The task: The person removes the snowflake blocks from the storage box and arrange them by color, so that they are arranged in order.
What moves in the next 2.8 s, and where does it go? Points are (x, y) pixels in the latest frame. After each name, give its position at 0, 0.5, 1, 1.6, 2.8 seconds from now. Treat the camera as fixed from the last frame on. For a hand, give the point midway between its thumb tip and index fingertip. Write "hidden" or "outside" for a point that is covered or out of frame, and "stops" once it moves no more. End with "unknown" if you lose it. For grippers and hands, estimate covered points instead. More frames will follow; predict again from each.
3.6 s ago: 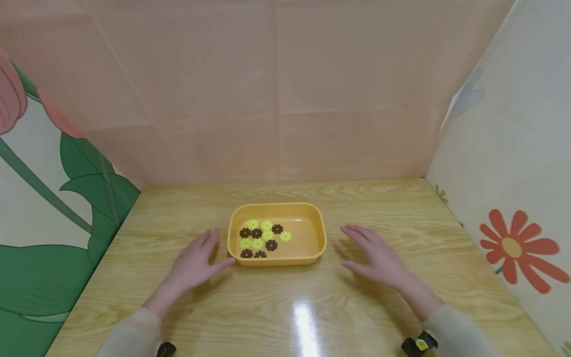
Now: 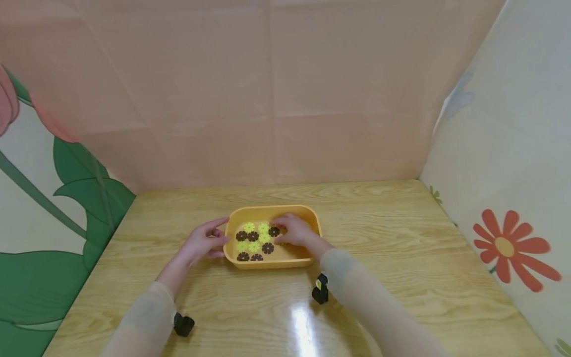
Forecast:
brown snowflake block: (274, 231) (274, 233) (276, 235) (276, 235) (291, 216)
right hand: (282, 234) (284, 235) (285, 237) (285, 238) (299, 218)

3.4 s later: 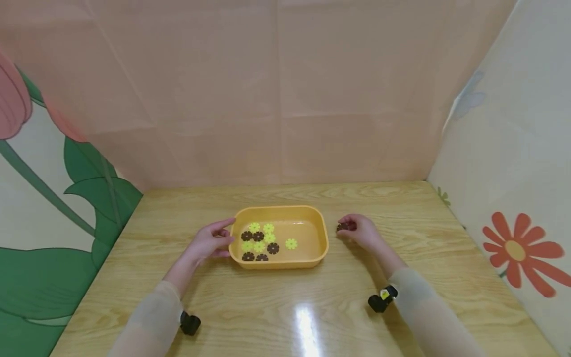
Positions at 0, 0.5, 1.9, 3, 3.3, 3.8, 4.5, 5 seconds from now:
right hand: (349, 228) (349, 230) (352, 220) (300, 232) (289, 239) (283, 244) (282, 247) (281, 251)

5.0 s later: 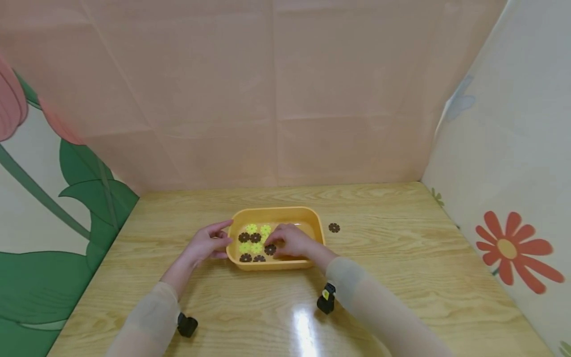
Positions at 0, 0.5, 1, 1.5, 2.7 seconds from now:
brown snowflake block: (269, 249) (271, 250) (272, 252) (273, 251) (284, 233)
right hand: (278, 252) (280, 252) (282, 253) (282, 252) (292, 236)

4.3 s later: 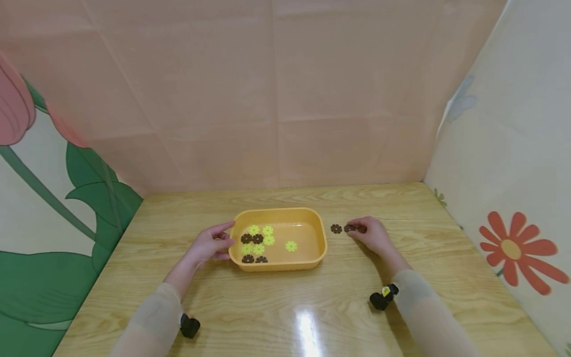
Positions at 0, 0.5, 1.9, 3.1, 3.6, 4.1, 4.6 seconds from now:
right hand: (359, 228) (360, 226) (333, 223) (272, 254) (271, 260) stops

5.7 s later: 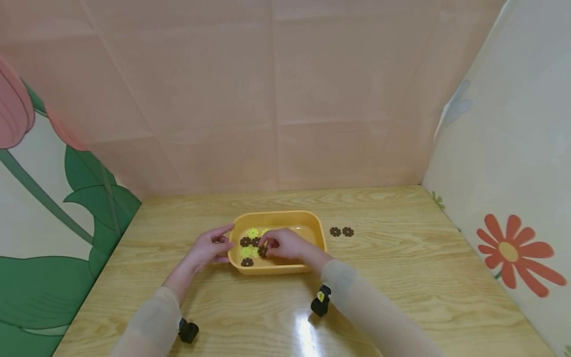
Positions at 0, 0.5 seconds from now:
brown snowflake block: (263, 251) (286, 233)
right hand: (273, 251) (297, 234)

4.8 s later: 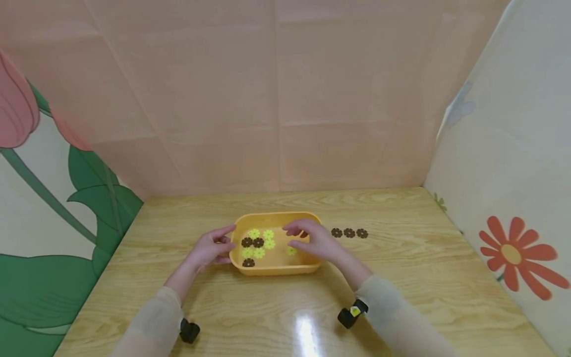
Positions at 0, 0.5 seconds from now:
right hand: (296, 237) (272, 249)

